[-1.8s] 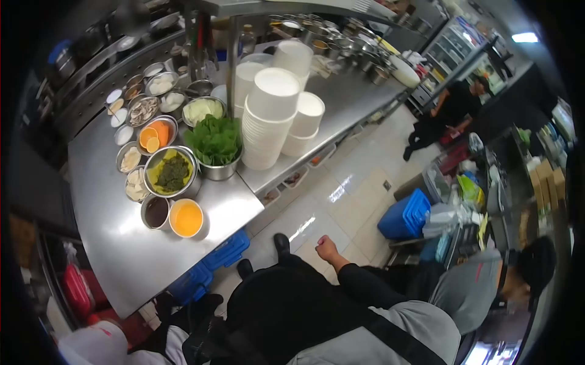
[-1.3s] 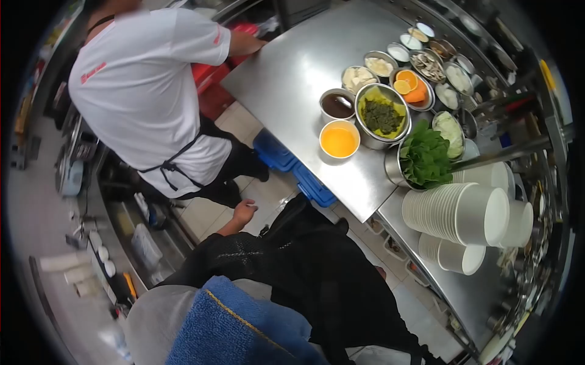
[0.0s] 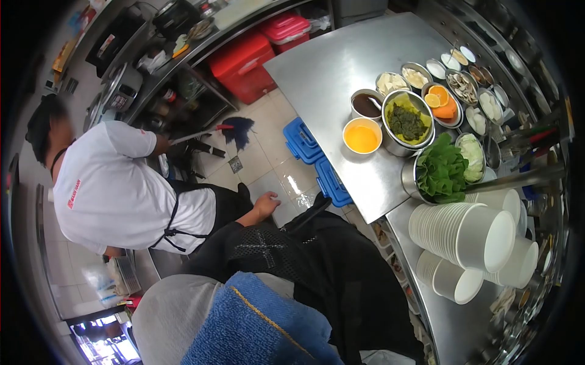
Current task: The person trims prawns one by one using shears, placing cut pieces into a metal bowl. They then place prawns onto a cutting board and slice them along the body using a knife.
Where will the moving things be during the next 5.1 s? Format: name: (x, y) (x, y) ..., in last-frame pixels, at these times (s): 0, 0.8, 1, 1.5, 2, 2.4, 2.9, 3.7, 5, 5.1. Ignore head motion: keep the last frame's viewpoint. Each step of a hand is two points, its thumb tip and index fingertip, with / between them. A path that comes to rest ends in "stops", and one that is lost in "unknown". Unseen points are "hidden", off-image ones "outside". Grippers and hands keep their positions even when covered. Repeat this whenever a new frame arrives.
chef's knife with orange handle: (175, 57) (175, 57) (175, 57) (175, 57) (175, 57) (175, 57) (175, 57) (169, 57) (271, 4) (271, 4)
left hand: (279, 203)/(275, 197) (279, 160)/(278, 155) (266, 152)/(265, 149) (225, 145)/(222, 143) (215, 118)/(213, 118) (188, 75)/(184, 73) (187, 50)/(182, 51) (202, 77)/(197, 81) (243, 6)/(243, 9) (244, 6)/(242, 8)
right hand: (371, 272)/(369, 275) (341, 266)/(338, 269) (333, 254)/(330, 257) (339, 213)/(336, 217) (297, 134)/(296, 138) (248, 39)/(255, 39) outside (175, 56)/(173, 56) (278, 0)/(280, 3) (279, 1)/(281, 4)

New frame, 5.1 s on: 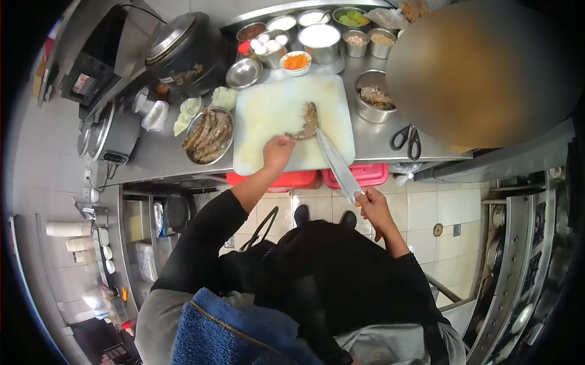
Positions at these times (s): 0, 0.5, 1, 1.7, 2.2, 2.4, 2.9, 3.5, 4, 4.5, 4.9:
chef's knife with orange handle: (344, 176) (344, 166) (332, 169) (338, 194) (344, 195) (344, 196) (346, 201) (345, 192) (342, 181) (334, 180) (332, 177)
raw grey-brown prawn: (309, 125) (309, 119) (303, 120) (302, 119) (288, 125) (289, 128) (363, 97) hidden hidden hidden hidden
raw grey-brown prawn: hidden hidden hidden hidden hidden hidden hidden (195, 127) (305, 129) (304, 128) (298, 129)
left hand: (296, 142)/(291, 139) (304, 136)/(308, 126) (305, 137)/(306, 124) (305, 134)/(308, 119) (300, 127)/(299, 121) (295, 125)/(296, 118) (353, 85)/(354, 79) (197, 134)/(191, 125) (300, 139)/(302, 135) (298, 142)/(302, 133) (295, 144)/(298, 131)
right hand: (358, 194)/(358, 198) (357, 177)/(358, 178) (340, 184)/(342, 179) (348, 211)/(351, 205) (355, 218)/(356, 213) (357, 219)/(357, 214) (354, 221)/(354, 217) (356, 211)/(356, 207) (351, 201)/(352, 203) (343, 198)/(344, 196) (338, 188)/(339, 184)

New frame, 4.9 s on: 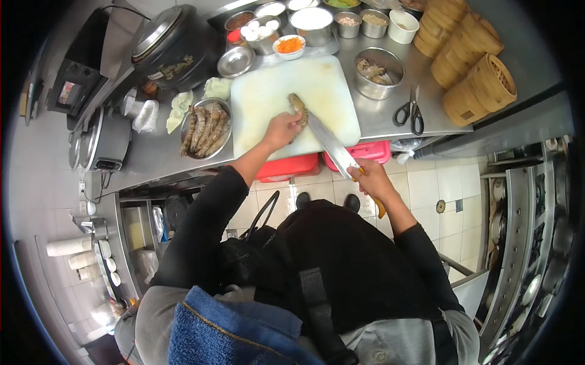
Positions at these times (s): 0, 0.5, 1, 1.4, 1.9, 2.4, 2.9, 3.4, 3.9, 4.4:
chef's knife with orange handle: (340, 157) (330, 168) (359, 179) (356, 176) (354, 169) (357, 166) (344, 155) (345, 143) (336, 141) (336, 146)
raw grey-brown prawn: (300, 111) (296, 114) (292, 115) (365, 66) hidden hidden hidden hidden hidden hidden
raw grey-brown prawn: hidden hidden hidden hidden (200, 120) (215, 80) (309, 101) (304, 97) (300, 100) (300, 102)
left hand: (298, 127)/(300, 114) (298, 127)/(294, 112) (299, 105)/(298, 98) (357, 43)/(363, 28) (204, 124)/(198, 117) (217, 86)/(214, 76) (304, 115)/(302, 106) (304, 116)/(306, 107) (302, 117)/(303, 104) (302, 121)/(302, 106)
right hand: (348, 168)/(348, 163) (340, 182)/(341, 174) (372, 198)/(373, 192) (372, 197)/(372, 194) (368, 188)/(367, 186) (369, 186)/(368, 184) (356, 174)/(354, 172) (355, 157)/(353, 154) (344, 153)/(345, 146) (343, 161)/(344, 158)

